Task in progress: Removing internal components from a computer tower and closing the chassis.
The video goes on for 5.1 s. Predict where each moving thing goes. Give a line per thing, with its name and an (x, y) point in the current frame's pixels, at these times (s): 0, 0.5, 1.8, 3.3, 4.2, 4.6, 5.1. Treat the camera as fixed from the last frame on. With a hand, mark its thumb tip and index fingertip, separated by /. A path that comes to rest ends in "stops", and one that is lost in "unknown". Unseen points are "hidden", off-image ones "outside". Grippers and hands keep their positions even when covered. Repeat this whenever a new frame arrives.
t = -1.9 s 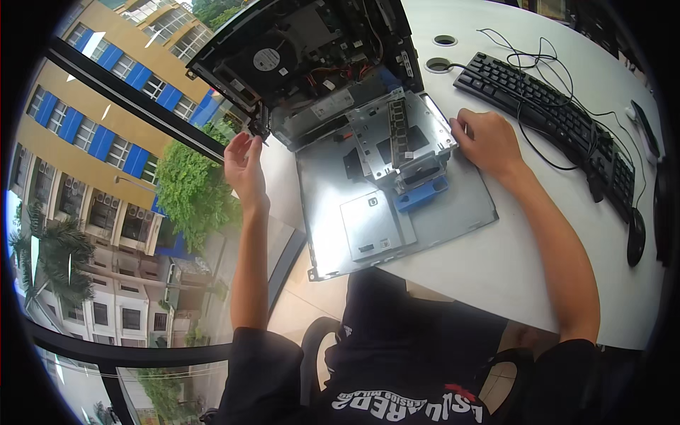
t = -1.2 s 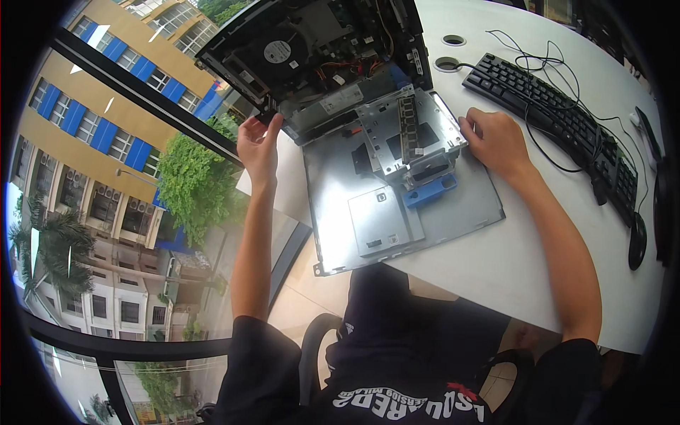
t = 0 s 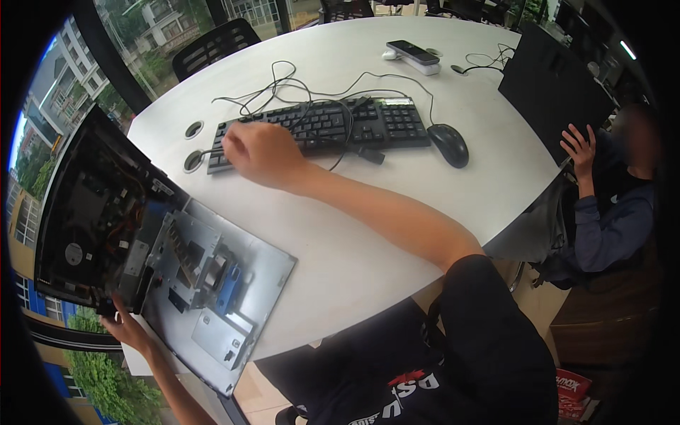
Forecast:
left hand: (112, 296)/(108, 300) (115, 307)/(110, 310) (117, 314)/(106, 325) (120, 317)/(111, 320) (120, 309)/(111, 313) (119, 323)/(110, 326) (118, 323)/(110, 327)
right hand: (222, 145)/(234, 150) (417, 58)/(425, 37) (411, 62)/(425, 40) (413, 63)/(419, 38) (412, 68)/(415, 46) (406, 64)/(410, 45) (403, 63)/(405, 43)

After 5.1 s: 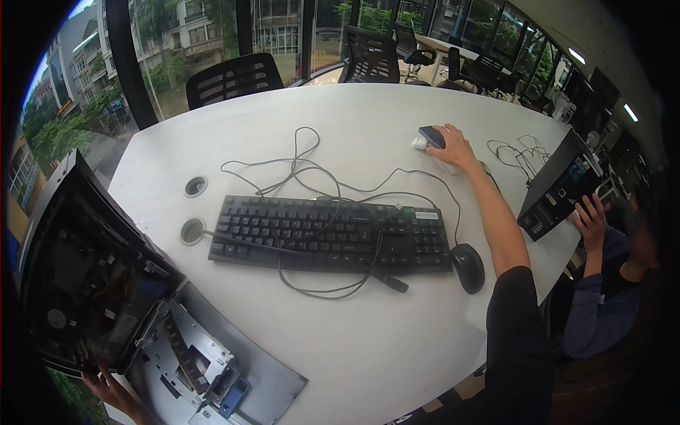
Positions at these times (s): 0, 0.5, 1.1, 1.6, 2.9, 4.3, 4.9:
left hand: (94, 362)/(84, 361) (94, 362)/(83, 359) (94, 360)/(82, 358) (100, 354)/(84, 350) (96, 350)/(87, 347) (100, 340)/(88, 347) (95, 356)/(76, 347)
right hand: (429, 152)/(435, 128) (427, 153)/(433, 128) (446, 159)/(460, 131) (368, 315)/(364, 297) (313, 350)/(299, 342) (344, 340)/(325, 334) (342, 342)/(322, 335)

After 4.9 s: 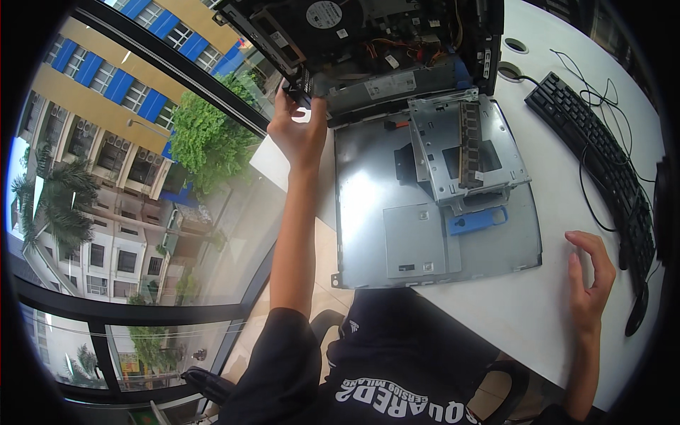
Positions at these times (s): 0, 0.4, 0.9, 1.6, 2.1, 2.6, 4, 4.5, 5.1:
RAM stick: (469, 145) (469, 145) (469, 145) (469, 145) (469, 145) (469, 145) (477, 132) (447, 142) (437, 133)
left hand: (311, 95)/(291, 78) (280, 106)/(278, 83) (270, 107)/(268, 102) (290, 102)/(273, 91) (305, 94)/(297, 90) (305, 97)/(295, 97) (469, 212)/(474, 144) (450, 175)/(437, 137) (405, 148)/(399, 107)
right hand: (576, 261)/(572, 240) (576, 261)/(573, 242) (577, 262)/(572, 242) (575, 261)/(573, 241) (572, 259)/(570, 240) (560, 256)/(561, 242) (569, 256)/(570, 241) unknown

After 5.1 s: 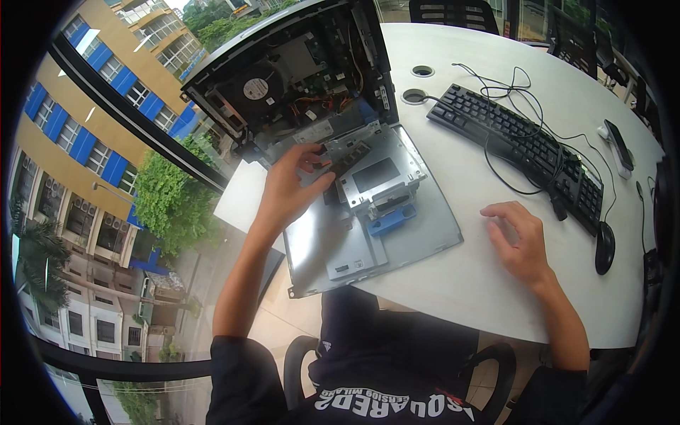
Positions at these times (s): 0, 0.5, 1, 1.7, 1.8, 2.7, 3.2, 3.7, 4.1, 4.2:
RAM stick: (344, 163) (344, 165) (343, 167) (343, 167) (343, 167) (343, 167) (343, 167) (343, 165) (321, 158) (315, 155)
left hand: (328, 180)/(320, 150) (322, 187)/(312, 169) (278, 102)/(264, 91) (301, 23)/(295, 5) (298, 19)/(295, 4) (341, 104)/(343, 91) (342, 107)/(342, 96) (319, 179)/(313, 177) (294, 160)/(297, 166) (283, 146)/(288, 156)

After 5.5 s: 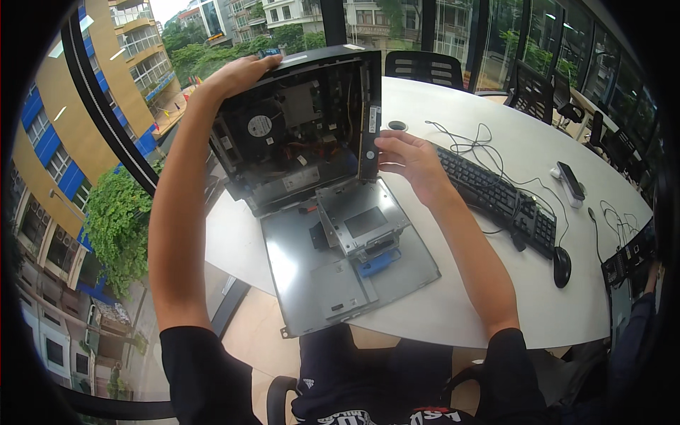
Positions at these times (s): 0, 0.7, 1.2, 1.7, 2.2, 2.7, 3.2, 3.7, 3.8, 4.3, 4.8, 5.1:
RAM stick: (370, 143) (356, 150) (365, 162) (367, 150) (347, 134) (345, 122) (347, 129) (340, 113) stops
left hand: (276, 58)/(260, 67) (278, 58)/(264, 67) (281, 57)/(265, 65) (277, 55)/(260, 62) (284, 56)/(272, 64) (285, 53)/(271, 55) (284, 56)/(271, 57) (284, 56)/(274, 59) (285, 55)/(276, 59) stops
right hand: (383, 141)/(376, 138) (371, 149)/(363, 143) (370, 156)/(370, 163) (375, 144)/(371, 130) (344, 139)/(352, 139) (347, 127)/(352, 125) (349, 132)/(352, 121) (341, 99)/(348, 95) stops

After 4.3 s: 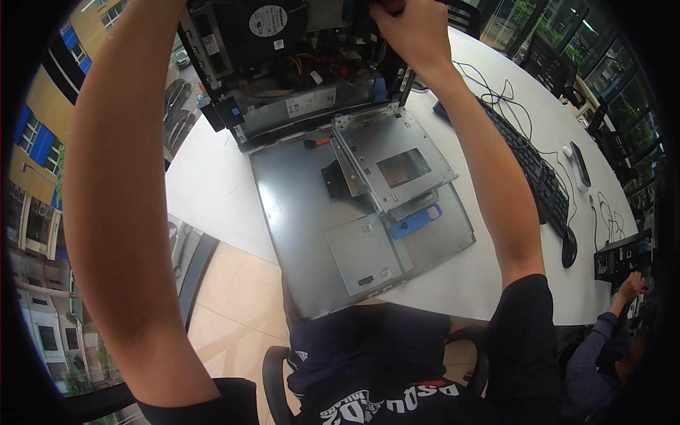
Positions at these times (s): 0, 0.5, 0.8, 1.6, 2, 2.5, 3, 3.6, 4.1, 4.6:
right hand: (376, 3)/(384, 1) (373, 4)/(384, 1) (372, 4)/(383, 2) (368, 3)/(381, 0) (369, 2)/outside (368, 12)/(383, 13) (364, 15)/(376, 20) (355, 11)/(365, 11) (361, 11)/(369, 8) (362, 5)/(371, 7)

